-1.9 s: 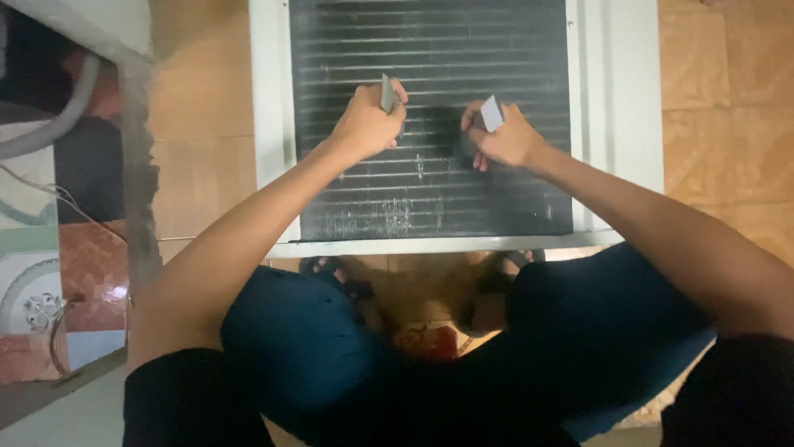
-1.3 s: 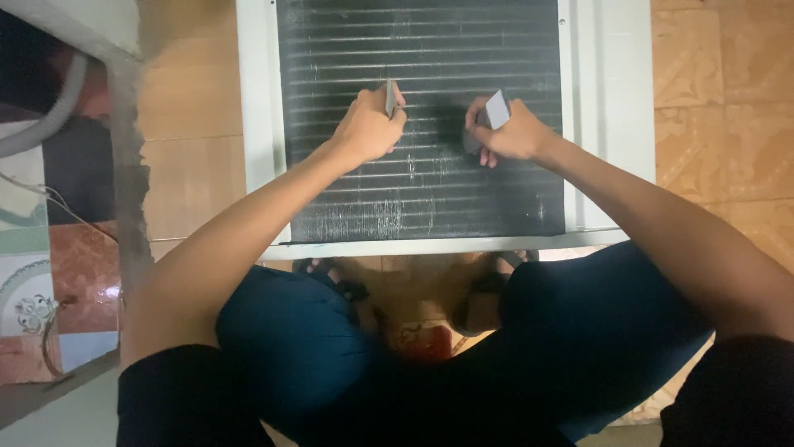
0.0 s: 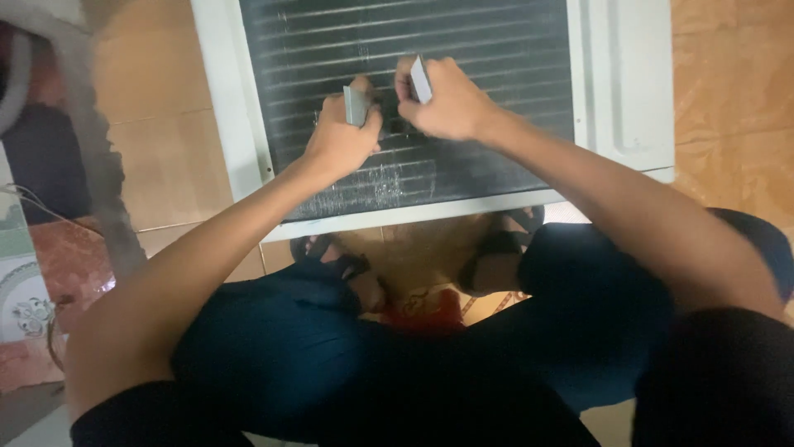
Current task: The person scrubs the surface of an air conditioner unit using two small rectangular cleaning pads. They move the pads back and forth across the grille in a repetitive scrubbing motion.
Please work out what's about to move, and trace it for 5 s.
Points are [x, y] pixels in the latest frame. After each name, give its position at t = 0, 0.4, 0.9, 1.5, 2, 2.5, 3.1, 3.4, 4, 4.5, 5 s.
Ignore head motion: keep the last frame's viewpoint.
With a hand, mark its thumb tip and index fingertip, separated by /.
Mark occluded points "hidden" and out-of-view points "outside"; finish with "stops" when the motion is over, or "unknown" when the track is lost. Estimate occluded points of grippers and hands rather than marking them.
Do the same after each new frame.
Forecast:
plain gray-green rectangular pad: [359, 108] [359, 103] [360, 103] [359, 104] [359, 102] [363, 96] [363, 94] [359, 93] [361, 114] [368, 145] [369, 154]
gray rectangular pad with white label: [416, 89] [443, 83] [445, 92] [431, 97] [431, 93] [420, 97] [431, 103] [433, 98] [452, 101] [445, 156] [444, 164]
left hand: [374, 112]/[376, 103] [374, 102]/[382, 85] [375, 104]/[384, 87] [377, 101]/[383, 88] [377, 103]/[383, 91] [381, 100]/[383, 95] [380, 99]/[383, 93] [379, 99]/[382, 93] [373, 119]/[384, 109] [376, 145]/[387, 135] [380, 156]/[390, 143]
right hand: [407, 106]/[403, 101] [427, 92]/[415, 85] [428, 100]/[418, 92] [421, 107]/[412, 103] [418, 109]/[409, 104] [412, 114]/[404, 112] [417, 113]/[411, 111] [419, 113]/[412, 110] [443, 111]/[425, 97] [432, 157]/[422, 144] [435, 167]/[420, 152]

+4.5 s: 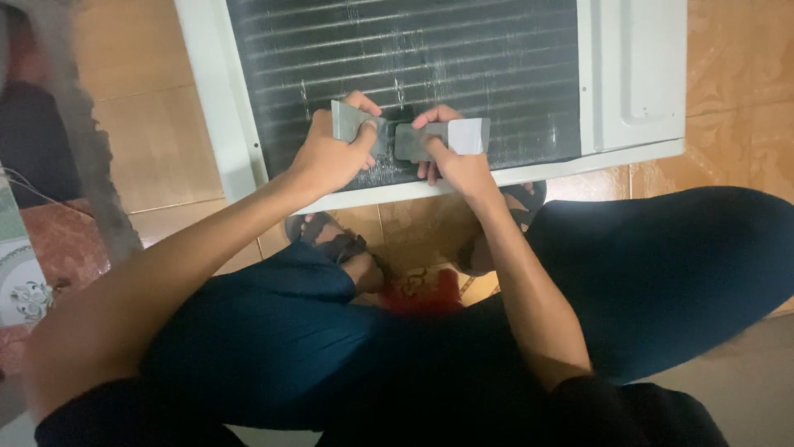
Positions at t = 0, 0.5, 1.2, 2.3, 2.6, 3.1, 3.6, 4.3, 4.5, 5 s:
gray rectangular pad with white label: [443, 139] [441, 148] [442, 149] [440, 150] [435, 151] stops
right hand: [428, 140]/[418, 126] [431, 151]/[416, 135] [430, 152]/[416, 138] [429, 152]/[415, 138] [424, 151]/[411, 138] stops

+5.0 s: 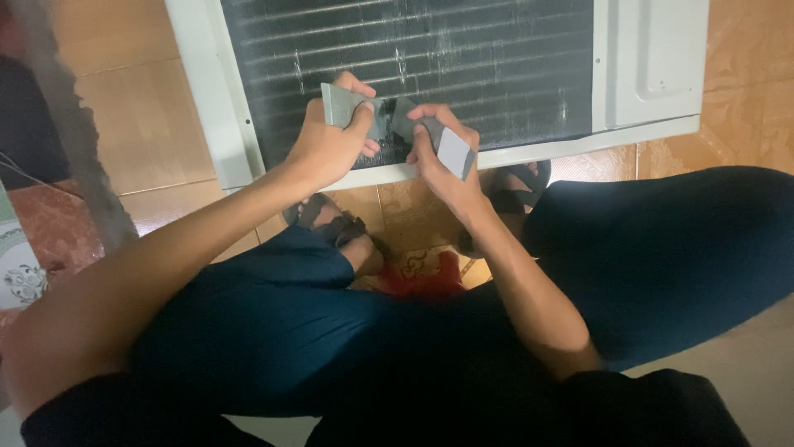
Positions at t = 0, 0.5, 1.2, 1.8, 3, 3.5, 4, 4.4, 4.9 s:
plain gray-green rectangular pad: [351, 110] [350, 106] [352, 96] [335, 65] outside outside outside outside outside
gray rectangular pad with white label: [434, 138] [423, 141] [425, 153] [464, 1] outside outside outside outside [455, 16]
left hand: [366, 109]/[372, 97] [368, 107]/[373, 95] [370, 97]/[372, 86] [350, 60]/[352, 31] outside outside outside outside outside
right hand: [419, 133]/[412, 116] [415, 136]/[398, 101] [411, 146]/[396, 126] outside outside outside outside outside [457, 36]/[431, 38]

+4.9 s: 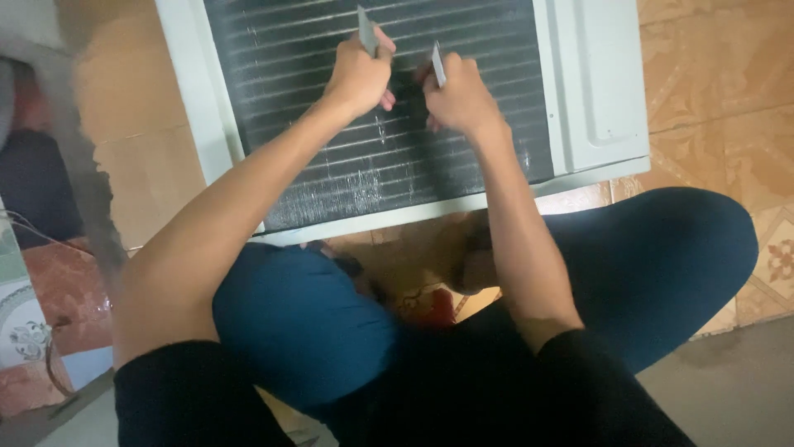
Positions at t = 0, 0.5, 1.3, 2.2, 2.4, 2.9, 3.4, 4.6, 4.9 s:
plain gray-green rectangular pad: [368, 36] [354, 63] [352, 77] [342, 99] [356, 114] [322, 90] [307, 82] [330, 114] [331, 116]
gray rectangular pad with white label: [437, 70] [452, 103] [459, 81] [409, 114] [412, 113] [417, 113] [417, 118] [400, 111] [382, 90]
left hand: [384, 50]/[392, 50] [371, 66]/[380, 67] [371, 86]/[378, 77] [349, 113]/[355, 92] [360, 129]/[365, 115] [335, 100]/[343, 77] [316, 95]/[320, 81] [332, 126]/[334, 123] [332, 134]/[337, 136]
right hand: [439, 83]/[419, 87] [450, 124]/[434, 126] [446, 85]/[433, 75] [412, 133]/[393, 134] [412, 130]/[398, 134] [415, 129]/[398, 129] [414, 129]/[399, 132] [391, 116]/[376, 112] [376, 102]/[363, 101]

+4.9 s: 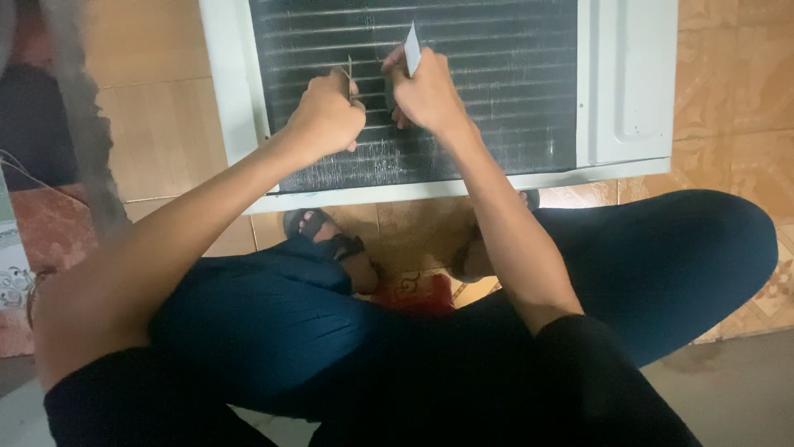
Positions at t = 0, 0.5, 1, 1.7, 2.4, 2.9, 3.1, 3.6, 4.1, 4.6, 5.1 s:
plain gray-green rectangular pad: [350, 82] [353, 75] [361, 71] [318, 62] [324, 58] [324, 53] [327, 56] [328, 58] [326, 54] [329, 54] [331, 59]
gray rectangular pad with white label: [407, 60] [385, 73] [441, 67] [456, 27] outside [482, 46] [492, 90] [492, 139] [501, 134] [477, 133] [472, 134]
left hand: [349, 102]/[354, 105] [349, 103]/[359, 97] [353, 100]/[362, 101] [329, 79]/[335, 73] [335, 79]/[343, 71] [333, 75]/[341, 68] [332, 76]/[340, 67] [333, 75]/[339, 69] [335, 74]/[342, 63] [337, 74]/[345, 64] [338, 78]/[349, 69]
right hand: [399, 72]/[386, 69] [396, 96]/[387, 97] [433, 89]/[414, 66] outside/[461, 22] [478, 17]/outside [475, 66]/[473, 84] [486, 109]/[476, 131] [491, 157]/[482, 180] [492, 148]/[475, 130] [470, 143]/[453, 122] [467, 145]/[449, 122]

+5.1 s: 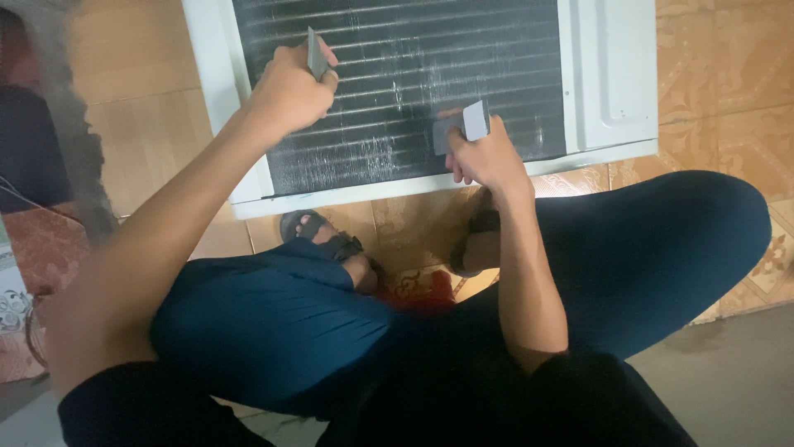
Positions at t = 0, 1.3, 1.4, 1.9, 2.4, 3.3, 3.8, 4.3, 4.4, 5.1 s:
plain gray-green rectangular pad: [316, 57] [325, 60] [326, 60] [328, 57] stops
gray rectangular pad with white label: [463, 127] [419, 35] [418, 36] [411, 58] [417, 55] [448, 59] [425, 47] [419, 79] [424, 90] [428, 48]
right hand: [458, 137]/[439, 115] [412, 55]/[392, 42] [412, 51]/[394, 35] [409, 65]/[401, 77] [417, 76]/[411, 95] [435, 76]/[422, 88] [422, 68]/[410, 77] [418, 100]/[407, 117] [420, 106]/[404, 112] [424, 61]/[410, 50]

